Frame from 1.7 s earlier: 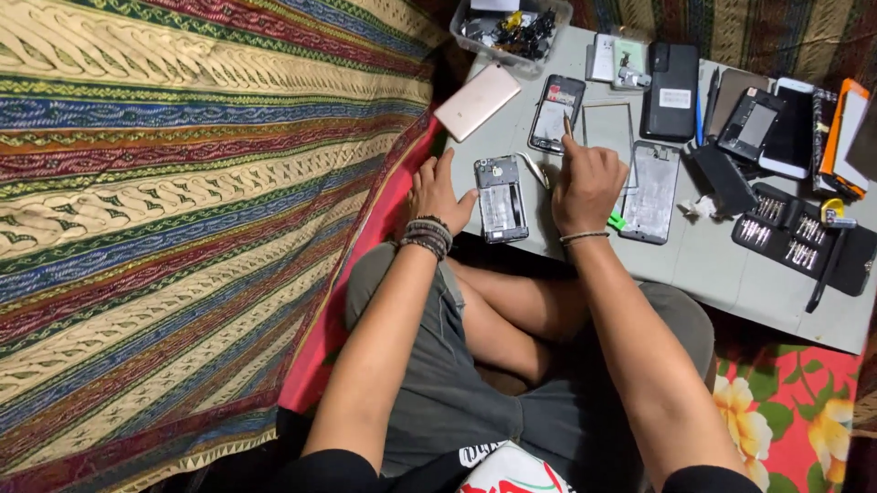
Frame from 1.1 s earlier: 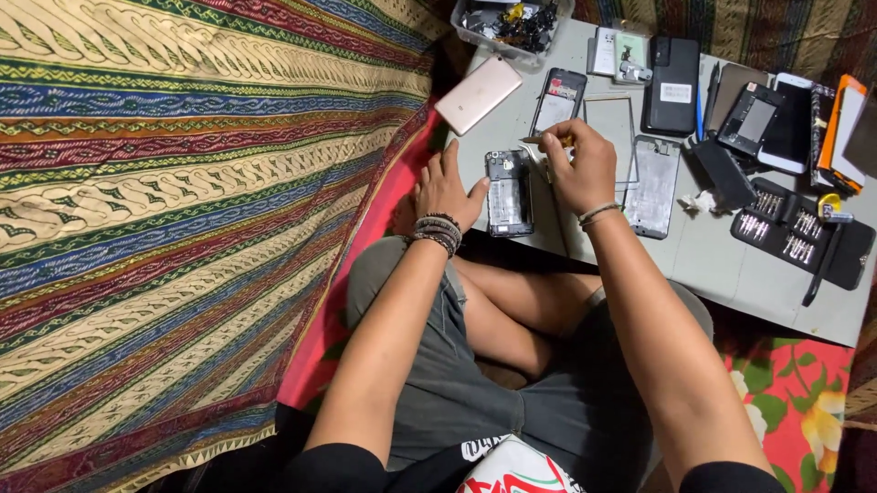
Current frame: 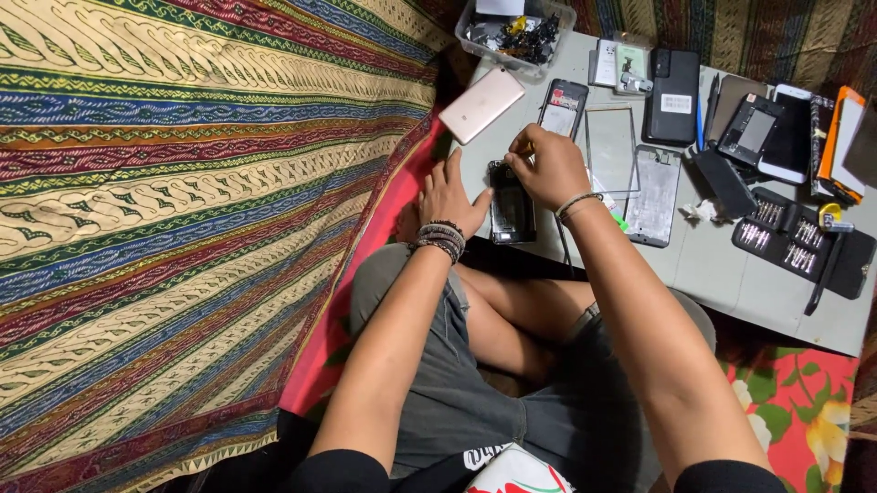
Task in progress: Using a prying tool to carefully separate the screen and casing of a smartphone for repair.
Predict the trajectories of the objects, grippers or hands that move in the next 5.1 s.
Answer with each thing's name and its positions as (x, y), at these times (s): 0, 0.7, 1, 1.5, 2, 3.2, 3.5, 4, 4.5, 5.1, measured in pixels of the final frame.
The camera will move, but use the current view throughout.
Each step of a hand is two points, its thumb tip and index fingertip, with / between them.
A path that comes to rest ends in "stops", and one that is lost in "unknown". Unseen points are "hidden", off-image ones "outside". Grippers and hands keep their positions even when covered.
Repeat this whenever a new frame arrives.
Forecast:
right hand: (512, 159)/(518, 153) (512, 162)/(514, 154) (512, 162)/(514, 154) (511, 162)/(514, 153) (514, 162)/(518, 156) (516, 155)/(517, 148) (513, 156)/(513, 150) (500, 152)/(502, 146) (500, 151)/(508, 149) (500, 151)/(499, 145)

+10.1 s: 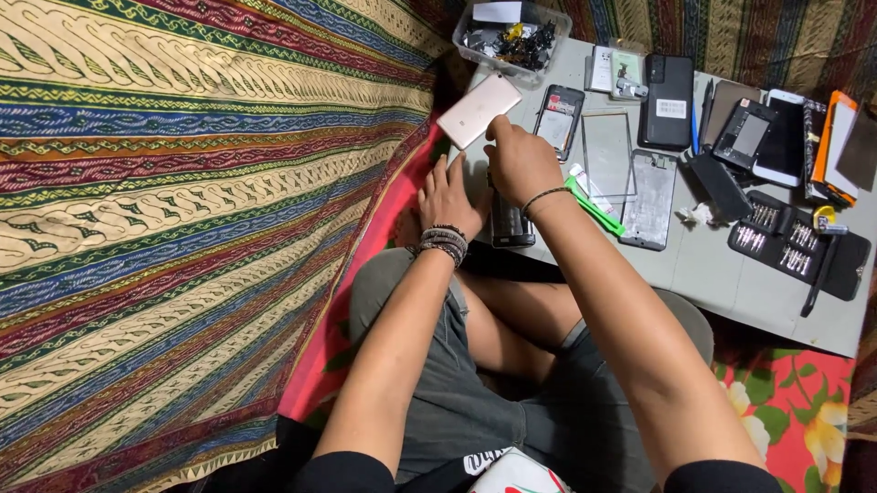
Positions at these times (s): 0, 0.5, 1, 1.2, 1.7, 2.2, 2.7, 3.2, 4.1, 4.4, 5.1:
slim copper-colored precision screwdriver: hidden hidden (502, 159) (509, 159) (527, 159) (555, 151) (601, 138) (606, 139) (600, 142) stops
left hand: (481, 201)/(462, 155) (487, 195)/(463, 156) (489, 193)/(464, 156) (489, 192)/(476, 157) (493, 177)/(490, 163) (492, 175)/(487, 173) (496, 177)/(493, 173) (543, 148)/(542, 147) (549, 147)/(547, 148) stops
right hand: (493, 151)/(496, 139) (501, 155)/(498, 147) (510, 160)/(506, 147) (515, 161)/(510, 148) (534, 157)/(534, 145) (563, 164)/(554, 155) (590, 169)/(589, 142) (584, 170)/(596, 144) (577, 172)/(590, 148) stops

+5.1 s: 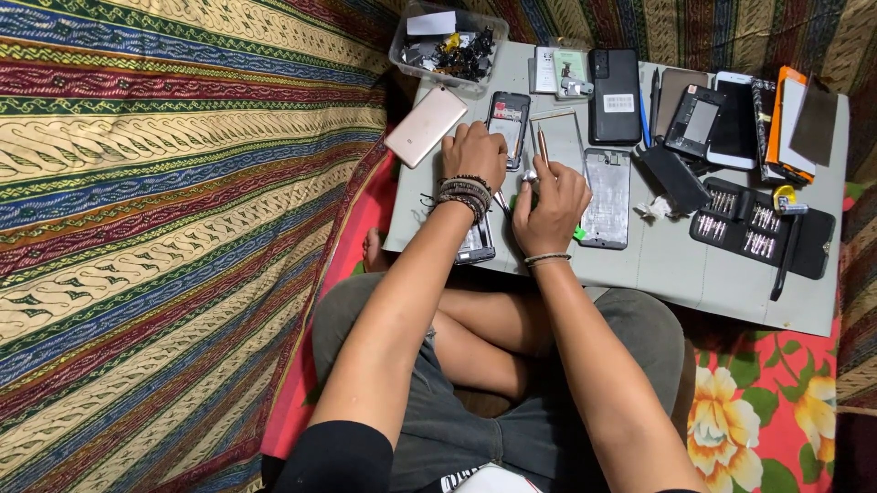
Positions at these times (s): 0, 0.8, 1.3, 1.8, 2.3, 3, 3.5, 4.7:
slim copper-colored precision screwdriver: (543, 148) (539, 149) (537, 148) (536, 148) (531, 151) (479, 201) (466, 195) (455, 188)
left hand: (501, 153)/(499, 157) (464, 167)/(468, 147) (434, 220)/(417, 191) (435, 223)/(420, 199) (431, 216)/(418, 197) (447, 228)/(435, 194) stops
right hand: (525, 181)/(533, 157) (523, 183)/(530, 157) (523, 184)/(528, 158) (525, 185)/(527, 159) (531, 182)/(523, 158) (475, 203)/(470, 199) (472, 197)/(473, 193) (469, 191)/(465, 184)

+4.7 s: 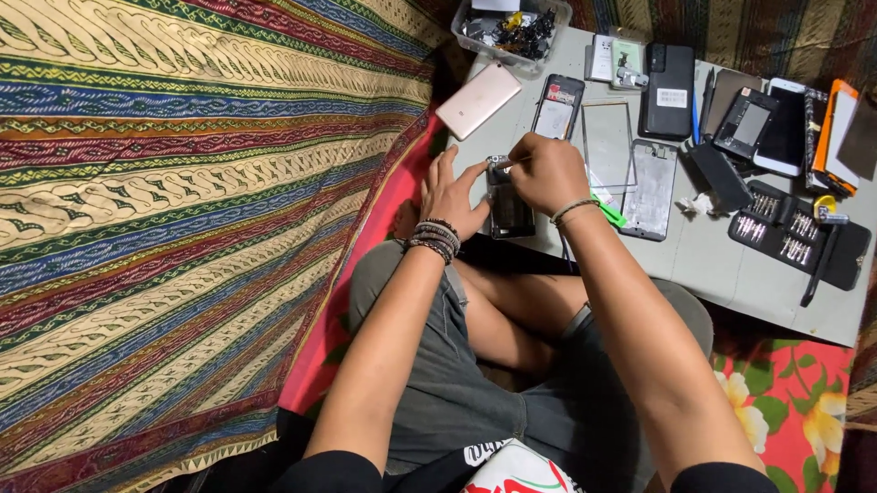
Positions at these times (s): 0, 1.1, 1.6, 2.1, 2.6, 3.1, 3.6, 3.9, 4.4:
left hand: (485, 201)/(484, 165) (490, 202)/(471, 173) (491, 199)/(480, 175) (494, 200)/(481, 176) (492, 199)/(480, 175) (492, 200)/(478, 180) (494, 200)/(480, 182) (493, 200)/(479, 181) (485, 191)/(482, 167)
right hand: (520, 167)/(515, 160) (496, 143)/(491, 134) (500, 146)/(489, 139) (502, 145)/(496, 141) (499, 150)/(492, 141) (500, 147)/(492, 141) (499, 147)/(494, 140) (503, 155)/(497, 144) (527, 155)/(518, 148)

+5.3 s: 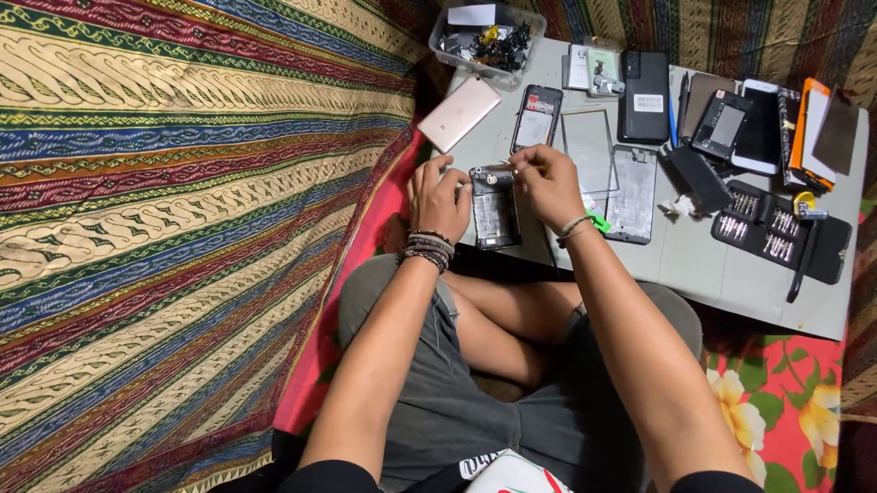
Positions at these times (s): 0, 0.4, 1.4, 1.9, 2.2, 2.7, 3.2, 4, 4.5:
slim copper-colored precision screwdriver: (510, 164) (571, 139) (569, 137) (571, 138) (570, 141) (564, 139) (529, 180) (496, 186) hidden
left hand: (469, 186)/(464, 185) (470, 182)/(460, 191) (499, 156)/(495, 157) (527, 142)/(524, 145) (525, 143)/(523, 147) (460, 185)/(460, 175) (470, 202)/(464, 187) stops
right hand: (522, 168)/(511, 163) (566, 169)/(560, 149) (563, 166)/(560, 143) (560, 170)/(562, 143) (560, 168)/(560, 144) (560, 171)/(554, 143) (529, 182)/(525, 176) (505, 179)/(503, 187) (476, 165)/(494, 170)

